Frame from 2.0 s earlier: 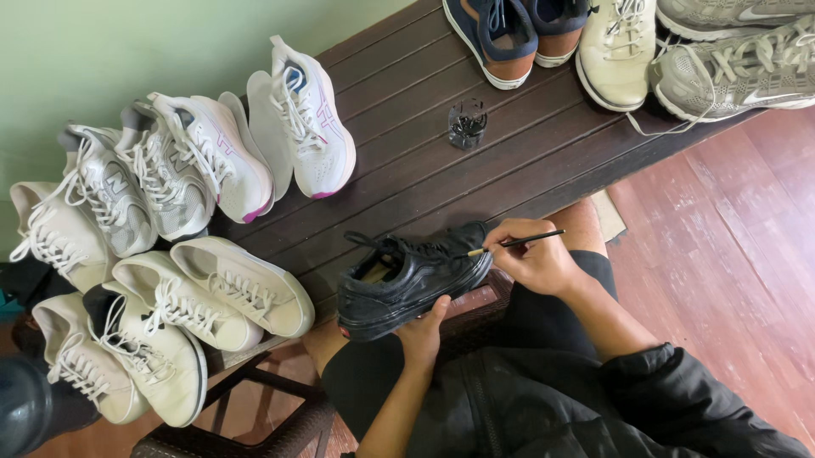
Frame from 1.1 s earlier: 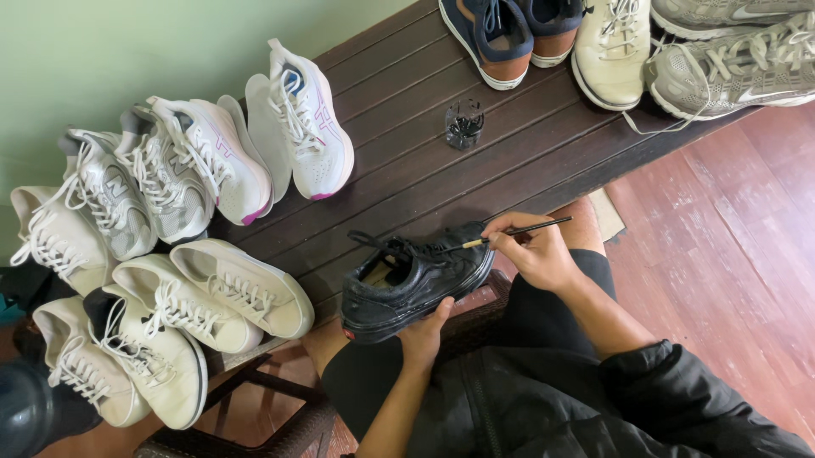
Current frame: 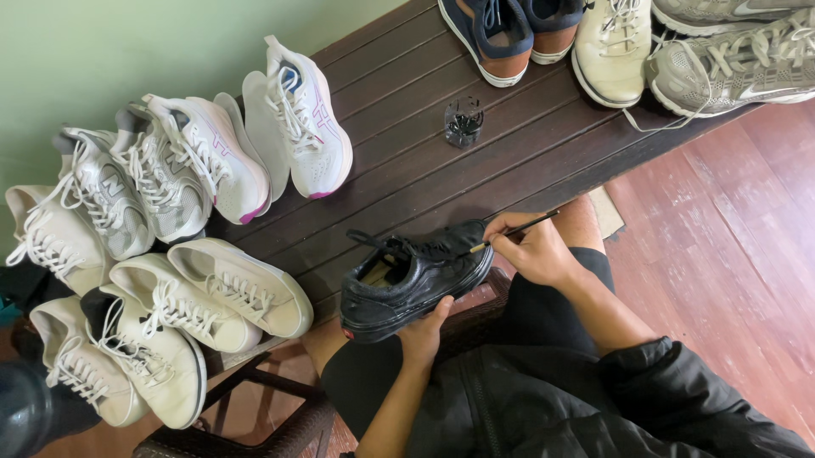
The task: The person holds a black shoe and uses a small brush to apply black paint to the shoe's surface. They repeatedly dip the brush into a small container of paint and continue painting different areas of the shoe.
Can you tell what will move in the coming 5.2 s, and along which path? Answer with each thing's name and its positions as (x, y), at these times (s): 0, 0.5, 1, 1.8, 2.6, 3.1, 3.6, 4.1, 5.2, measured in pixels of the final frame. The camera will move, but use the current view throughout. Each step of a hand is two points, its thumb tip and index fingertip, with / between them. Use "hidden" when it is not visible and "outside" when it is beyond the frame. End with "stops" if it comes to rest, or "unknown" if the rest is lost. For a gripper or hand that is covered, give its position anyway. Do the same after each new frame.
small black-handled paintbrush: (509, 233) (512, 235) (514, 238) (493, 265) (521, 199) (472, 105) (476, 105) (528, 220) (484, 270)
left hand: (452, 295)/(398, 276) (454, 297)/(399, 281) (456, 296)/(399, 279) (454, 292)/(409, 277) (451, 295)/(415, 280) (444, 288)/(411, 275) (449, 294)/(417, 277) (444, 286)/(418, 276) (447, 290)/(410, 272)
right hand: (492, 236)/(485, 238) (497, 237)/(488, 239) (493, 238)/(485, 239) (466, 266)/(462, 272) (499, 202)/(497, 195) (468, 115)/(479, 121) (473, 114)/(482, 120) (515, 211)/(503, 211) (469, 269)/(463, 267)

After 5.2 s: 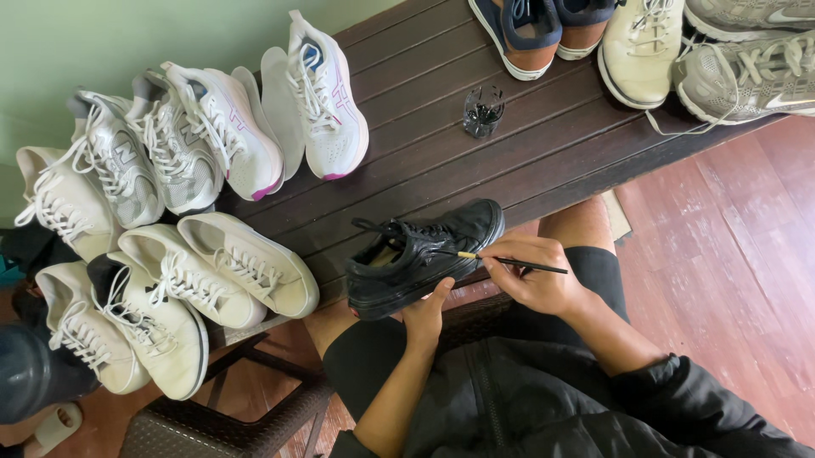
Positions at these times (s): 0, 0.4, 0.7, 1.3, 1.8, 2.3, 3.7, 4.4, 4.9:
small black-handled paintbrush: (502, 261) (506, 267) (507, 268) (511, 273) (492, 290) (502, 280) (507, 261) (518, 251) (506, 262)
left hand: (455, 282)/(419, 262) (454, 281)/(408, 260) (460, 282)/(415, 259) (464, 281)/(425, 258) stops
right hand: (486, 259)/(480, 257) (487, 265)/(483, 265) (488, 266)/(485, 268) (485, 273)/(482, 277) (468, 286)/(461, 289) (479, 274)/(475, 273) (485, 259)/(478, 258) (495, 251)/(488, 250) (486, 263)/(479, 263)

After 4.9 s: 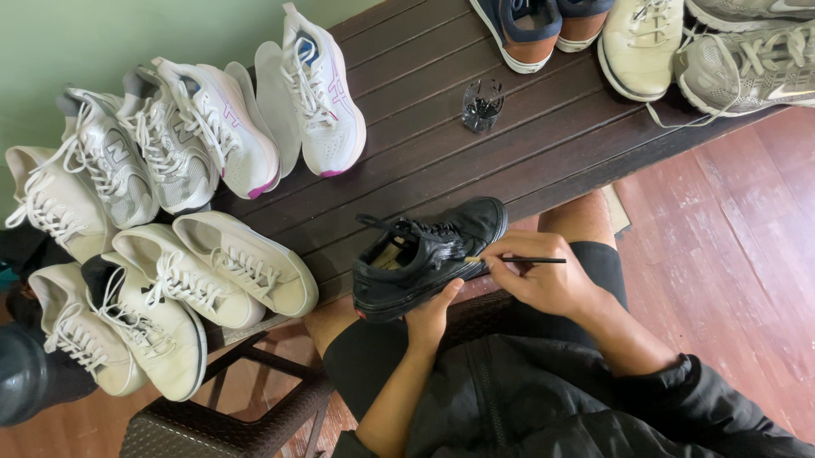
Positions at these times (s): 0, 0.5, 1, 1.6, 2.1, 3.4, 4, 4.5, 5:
small black-handled paintbrush: (508, 260) (510, 266) (498, 287) (502, 288) (509, 274) (491, 96) (553, 194) (508, 254) (506, 259)
left hand: (469, 278)/(431, 256) (471, 279)/(440, 258) (469, 281)/(441, 262) (465, 280)/(442, 262) (466, 280)/(435, 258) (458, 277)/(424, 261) (451, 277)/(419, 260) (453, 275)/(418, 257) (460, 274)/(421, 255)
right hand: (488, 260)/(480, 261) (489, 266)/(482, 268) (471, 286)/(465, 289) (476, 285)/(477, 287) (482, 272)/(479, 275) (490, 97)/(490, 96) (537, 185)/(529, 184) (485, 253)/(480, 254) (480, 259)/(477, 260)

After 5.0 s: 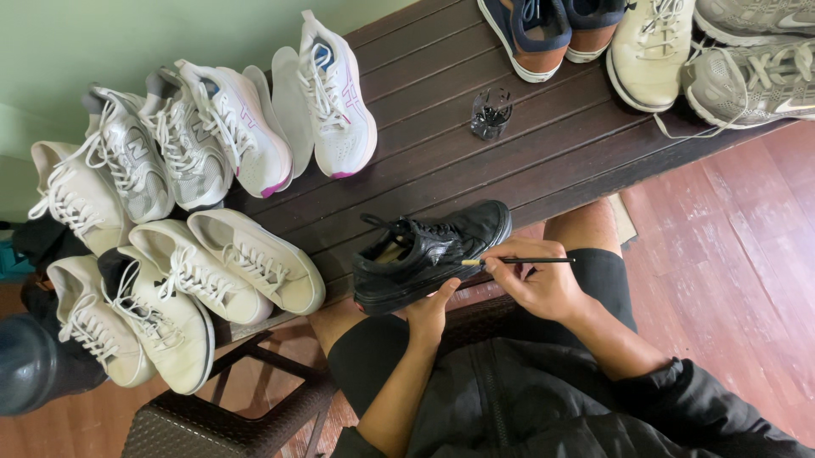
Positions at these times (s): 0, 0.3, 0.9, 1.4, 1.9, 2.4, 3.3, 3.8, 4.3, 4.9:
small black-handled paintbrush: (511, 261) (504, 268) (501, 285) (508, 292) (512, 294) (505, 282) (495, 298) (512, 271) (508, 259) (510, 261)
left hand: (465, 277)/(427, 258) (467, 276)/(427, 254) (464, 276)/(422, 253) (464, 281)/(421, 258) (470, 280)/(428, 255) (466, 283)/(426, 258) (466, 283)/(445, 263) (473, 276)/(431, 257) stops
right hand: (486, 261)/(482, 261) (485, 267)/(481, 270) (479, 281)/(473, 282) (483, 286)/(482, 284) (485, 290)/(482, 290) (482, 280)/(479, 282) (472, 291)/(468, 289) (488, 263)/(481, 266) (487, 259)/(483, 256) (486, 254)/(478, 254)

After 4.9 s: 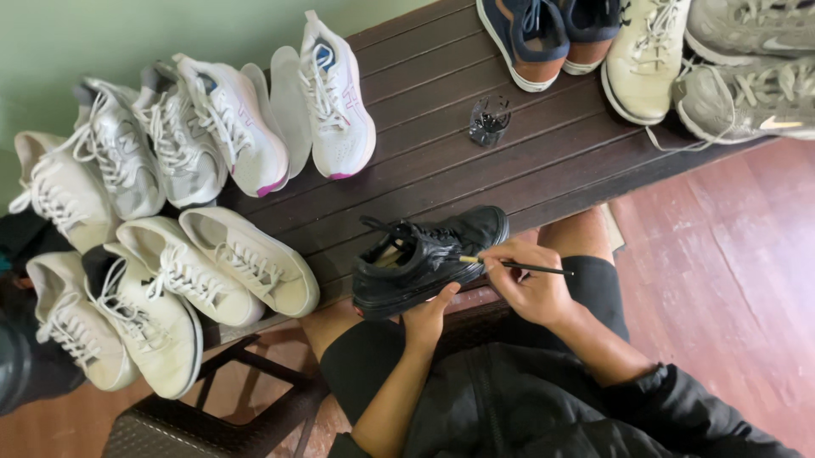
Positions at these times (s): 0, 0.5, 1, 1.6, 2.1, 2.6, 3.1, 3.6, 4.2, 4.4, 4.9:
small black-handled paintbrush: (511, 265) (518, 267) (546, 210) (507, 108) (512, 109) (541, 239) (521, 253) (524, 258) (531, 264) (530, 252) (526, 260)
left hand: (462, 285)/(425, 263) (469, 284)/(436, 258) (477, 291)/(439, 258) (462, 287)/(425, 261) (466, 279)/(444, 268) (474, 288)/(446, 277) (473, 282)/(461, 275) stops
right hand: (487, 258)/(480, 257) (491, 261)/(484, 261) (523, 205)/(521, 199) (502, 111)/(500, 109) (511, 115)/(507, 112) (517, 239)/(508, 242) (494, 255)/(490, 260) (496, 258)/(492, 263) (502, 261)/(497, 270) (507, 246)/(497, 252) (504, 254)/(488, 259)

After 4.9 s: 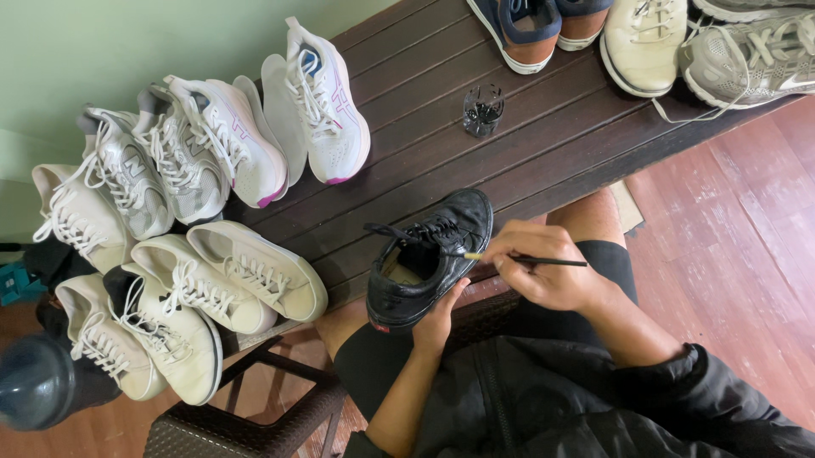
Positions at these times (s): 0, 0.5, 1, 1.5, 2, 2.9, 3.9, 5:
small black-handled paintbrush: (518, 260) (522, 264) (519, 265) (520, 265) (520, 253) (508, 248) (507, 244) (517, 234)
left hand: (471, 280)/(463, 272) (473, 279)/(456, 272) (478, 280)/(455, 274) (480, 280)/(452, 276) (473, 279)/(453, 271) (458, 272)/(413, 254) stops
right hand: (495, 254)/(480, 261) (495, 259)/(482, 269) (493, 259)/(485, 270) (496, 259)/(488, 269) (492, 252)/(482, 261) (490, 248)/(479, 249) (491, 245)/(481, 246) (497, 234)/(485, 241)

